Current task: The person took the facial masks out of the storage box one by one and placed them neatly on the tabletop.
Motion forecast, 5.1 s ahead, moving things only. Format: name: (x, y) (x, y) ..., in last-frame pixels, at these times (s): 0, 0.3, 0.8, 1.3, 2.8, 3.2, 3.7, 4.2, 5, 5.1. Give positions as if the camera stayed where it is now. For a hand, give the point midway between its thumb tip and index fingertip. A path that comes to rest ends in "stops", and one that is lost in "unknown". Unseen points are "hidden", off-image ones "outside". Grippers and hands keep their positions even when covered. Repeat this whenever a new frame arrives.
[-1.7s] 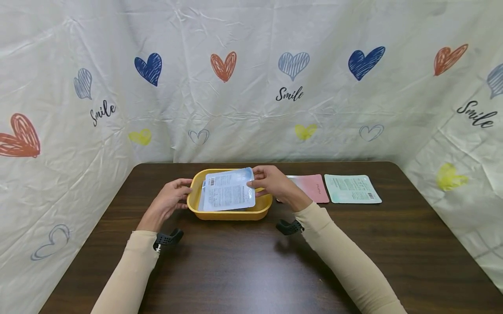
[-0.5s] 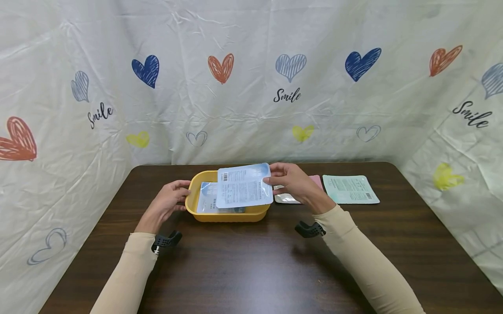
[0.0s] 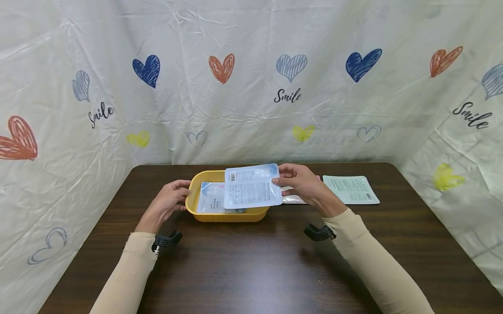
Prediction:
pale blue mask packet with printed text: (252, 186) (256, 187) (266, 191) (274, 195) (296, 218) (300, 222) (303, 228) (302, 228) (296, 231) (296, 231)
right hand: (279, 177) (284, 179) (295, 182) (305, 187) (330, 207) (333, 212) (332, 217) (336, 217) (320, 193) (317, 191)

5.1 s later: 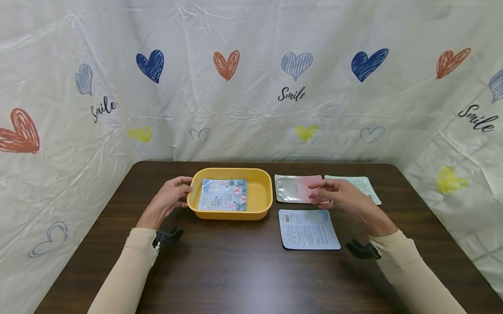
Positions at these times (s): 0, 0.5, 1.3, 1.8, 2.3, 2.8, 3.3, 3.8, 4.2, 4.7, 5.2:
right hand: (319, 191) (305, 184) (287, 177) (276, 175) (267, 174) (257, 173) (252, 175) (245, 177) (241, 179) (241, 182) (247, 179)

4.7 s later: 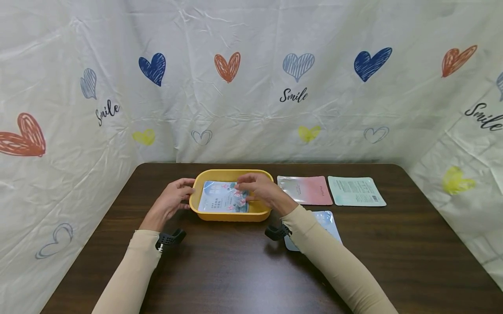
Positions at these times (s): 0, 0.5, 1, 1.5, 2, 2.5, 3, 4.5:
blue floral mask packet: (224, 197) (222, 195) (222, 196) (220, 195) (224, 193) (231, 191) (238, 184) (274, 186)
right hand: (243, 183) (249, 180) (245, 186) (237, 190) (241, 186) (249, 183) (258, 177) (296, 178)

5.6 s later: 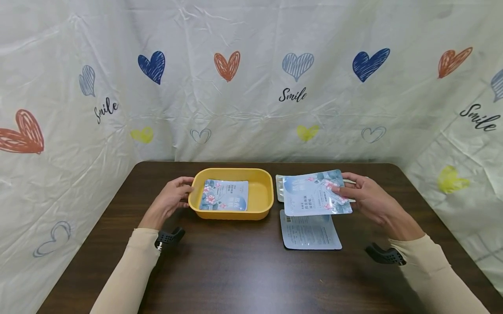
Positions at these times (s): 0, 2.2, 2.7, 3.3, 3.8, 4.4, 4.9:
blue floral mask packet: (316, 194) (369, 227) stops
right hand: (339, 185) (395, 220) (400, 219) (375, 193) (337, 175) (302, 165) (279, 167)

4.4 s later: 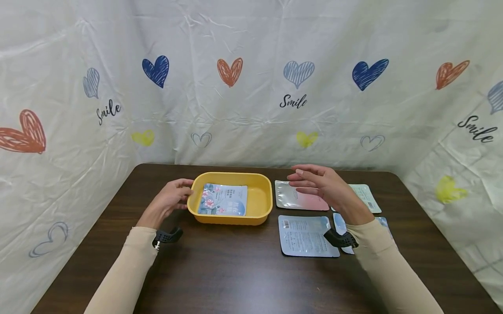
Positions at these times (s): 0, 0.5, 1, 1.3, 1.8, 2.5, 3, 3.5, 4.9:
blue floral mask packet: (223, 200) (223, 200) (223, 200) (223, 200) (223, 200) (223, 200) (220, 200) (219, 200) (238, 190)
right hand: (301, 171) (278, 172) (264, 175) (259, 176) (251, 179) (249, 186) (247, 187) (242, 195) (264, 186)

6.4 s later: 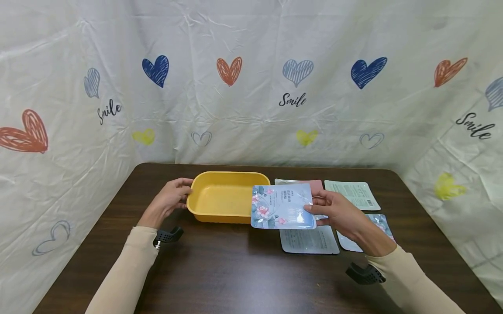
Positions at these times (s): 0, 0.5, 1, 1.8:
blue floral mask packet: (283, 207) (298, 222) (309, 242) hidden
right hand: (311, 203) (326, 216) (337, 234) unknown

